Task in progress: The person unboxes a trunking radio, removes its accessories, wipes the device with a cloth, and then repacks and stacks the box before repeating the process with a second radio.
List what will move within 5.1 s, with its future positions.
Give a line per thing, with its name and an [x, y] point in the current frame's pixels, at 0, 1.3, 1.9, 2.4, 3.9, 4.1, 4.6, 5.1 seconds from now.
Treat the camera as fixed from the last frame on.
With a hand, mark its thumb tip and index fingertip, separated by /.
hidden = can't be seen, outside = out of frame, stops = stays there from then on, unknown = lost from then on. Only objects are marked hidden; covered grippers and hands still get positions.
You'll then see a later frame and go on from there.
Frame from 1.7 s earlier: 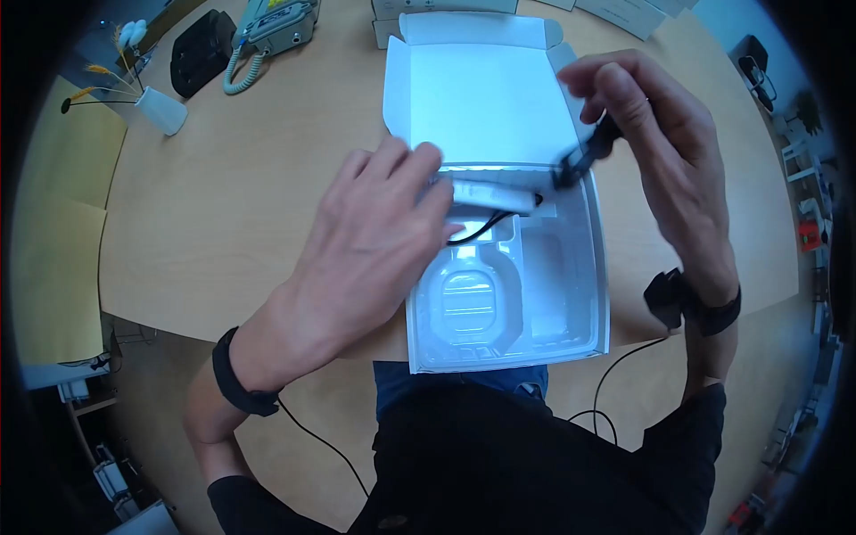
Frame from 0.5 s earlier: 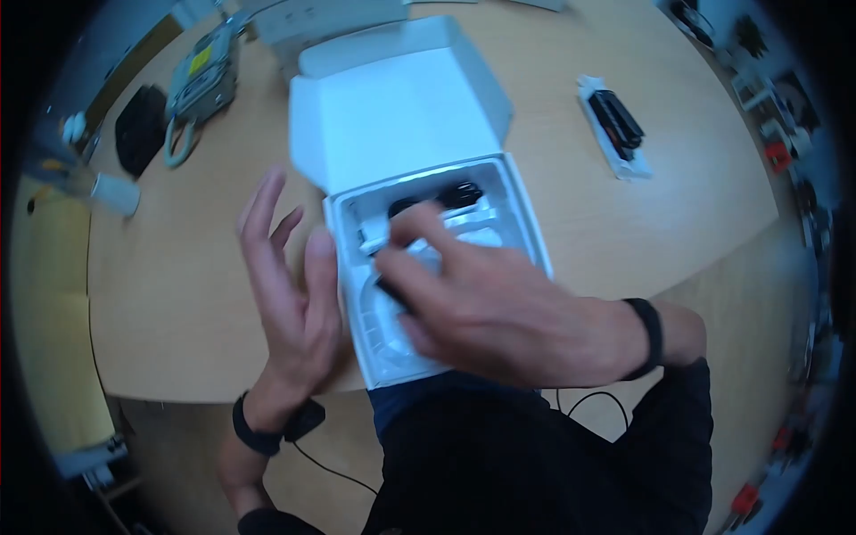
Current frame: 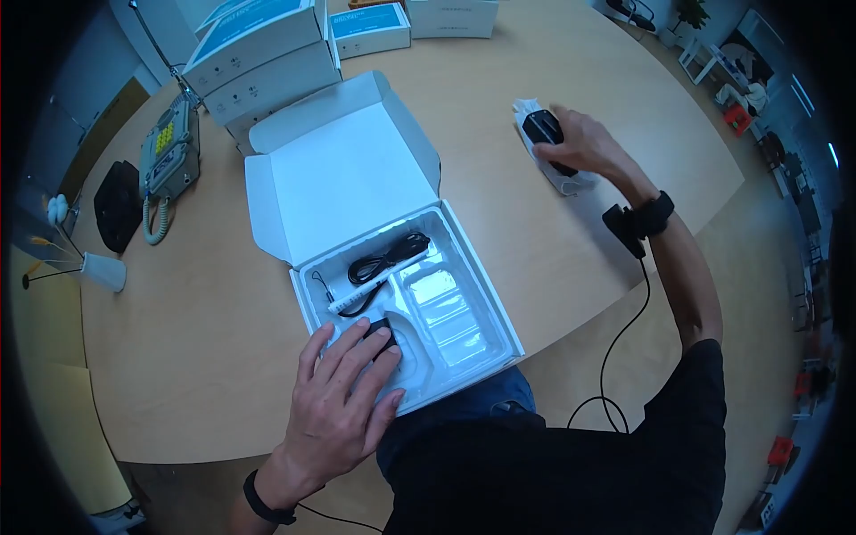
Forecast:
black handheld radio: [550, 139] [505, 124] [438, 181] [434, 193] [472, 141] [479, 139] [458, 152] [441, 181]
translucent white plastic bag: [552, 152] [412, 124] [409, 104] [400, 106] [345, 66] [318, 84] [333, 132] [320, 166]
left hand: [397, 393]/[392, 353] [362, 118]/[346, 119] [378, 118]/[384, 99] [390, 128]/[407, 94] [425, 197]/[471, 142] [426, 185]/[488, 132] [424, 191]/[458, 129] [386, 210]/[426, 114]
right hand: [536, 140]/[557, 111] [512, 115]/[476, 67] [445, 214]/[441, 110] [438, 227]/[426, 121] [447, 178]/[474, 84] [452, 172]/[482, 78] [439, 161]/[445, 122] [422, 188]/[433, 152]

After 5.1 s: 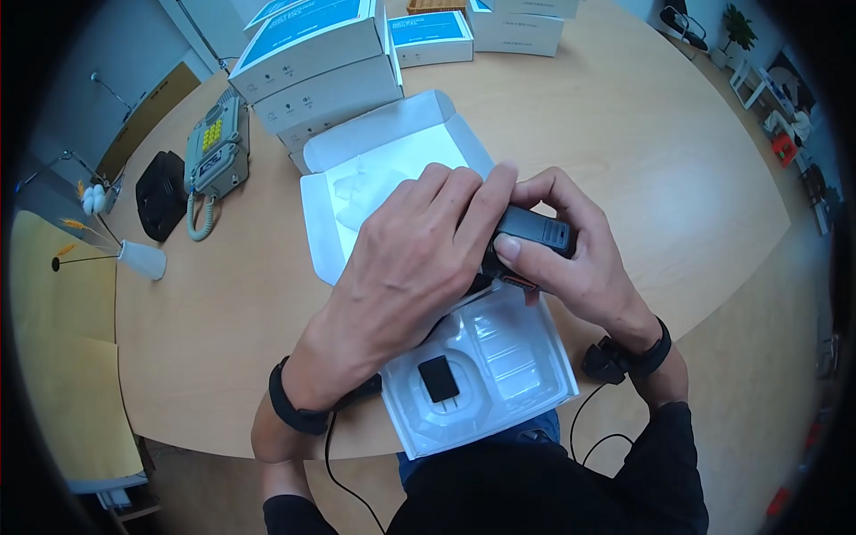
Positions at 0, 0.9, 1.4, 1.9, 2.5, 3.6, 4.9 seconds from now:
black handheld radio: [519, 241] [466, 305] [395, 440] [404, 455] [461, 508] [427, 463] [453, 417]
translucent white plastic bag: [381, 187] [292, 267] [384, 417] [406, 489] outside [427, 445] [451, 430]
left hand: [454, 256]/[509, 163] [480, 333]/[472, 308] [450, 394]/[436, 329] [475, 446]/[463, 380] [520, 503]/[532, 432] [496, 484]/[484, 375] [438, 344]/[480, 319]
right hand: [500, 247]/[510, 202] [490, 281]/[476, 211] [452, 425]/[420, 320] [462, 455]/[457, 441] [482, 461]/[512, 481] outside/[443, 251] [471, 369]/[459, 294]

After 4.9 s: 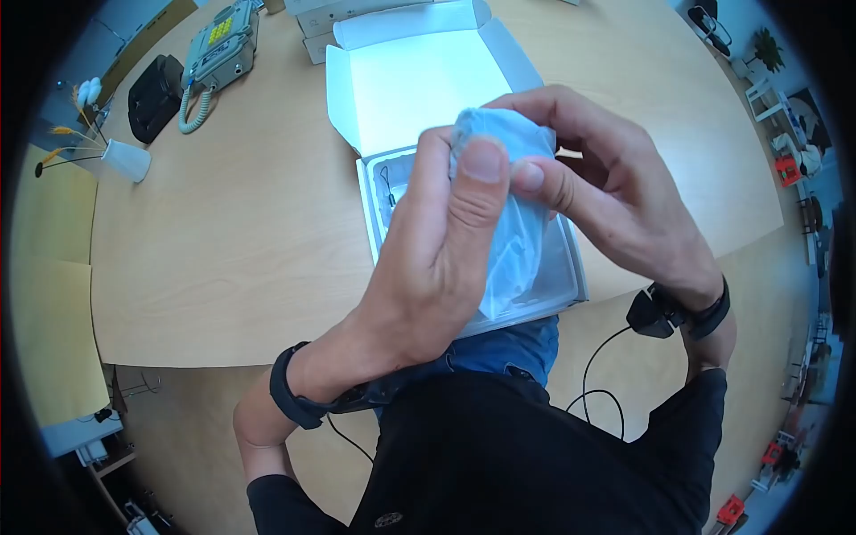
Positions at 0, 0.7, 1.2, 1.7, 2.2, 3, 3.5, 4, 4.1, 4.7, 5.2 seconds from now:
white and blue cardboard radio box: [452, 181] [452, 181] [452, 181] [452, 181] [464, 183] [477, 207] [470, 144] [477, 140] [473, 146] [484, 164] [491, 152]
black handheld radio: [506, 201] [517, 248] [523, 204] stops
translucent white plastic bag: [506, 211] [517, 251] [524, 209] stops
left hand: [479, 139]/[509, 157] [510, 322]/[496, 214] [509, 327]/[506, 231] [511, 323]/[508, 231] [311, 94]/[280, 92] [383, 138]/[380, 154] [352, 74]/[342, 102] [362, 110]/[355, 117] [370, 128]/[367, 124] [369, 156]/[369, 151] [370, 140]/[365, 142]
right hand: [508, 185]/[489, 126] [525, 222]/[533, 206] [539, 218]/[534, 191] [568, 85]/[564, 74] [544, 118]/[528, 100] [553, 138]/[540, 136] [551, 76]/[547, 68] [581, 80]/[574, 29] [584, 95]/[582, 42] [586, 144]/[590, 112] [582, 134]/[590, 91]

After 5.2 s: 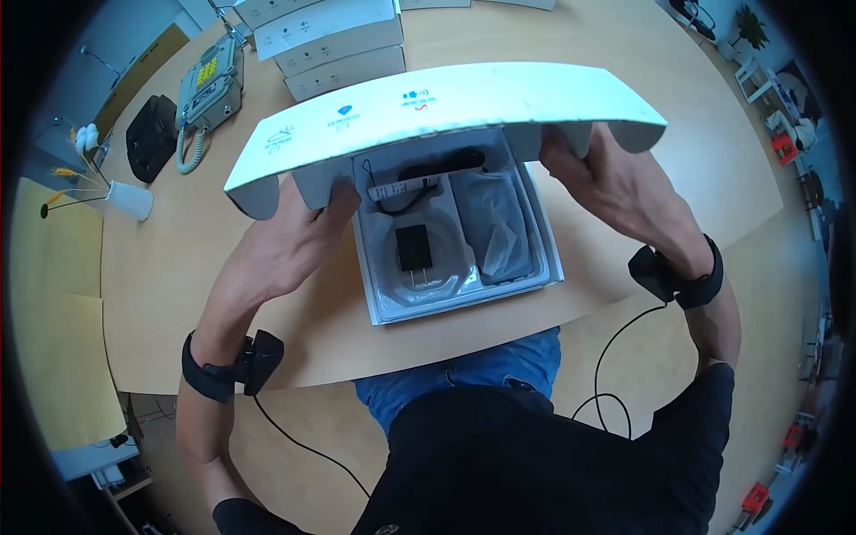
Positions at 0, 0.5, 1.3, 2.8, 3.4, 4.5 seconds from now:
white and blue cardboard radio box: [451, 187] [458, 186] [444, 197] [416, 222] [352, 153] [407, 215]
left hand: [344, 183]/[342, 184] [347, 179]/[347, 189] [352, 202]/[351, 194] [304, 268]/[286, 184] [240, 124]/[253, 124] [305, 316]/[293, 227]
right hand: [545, 154]/[547, 111] [554, 130]/[553, 89] [543, 151]/[556, 124] [527, 233]/[512, 145] [526, 42]/[531, 49] [542, 255]/[538, 159]

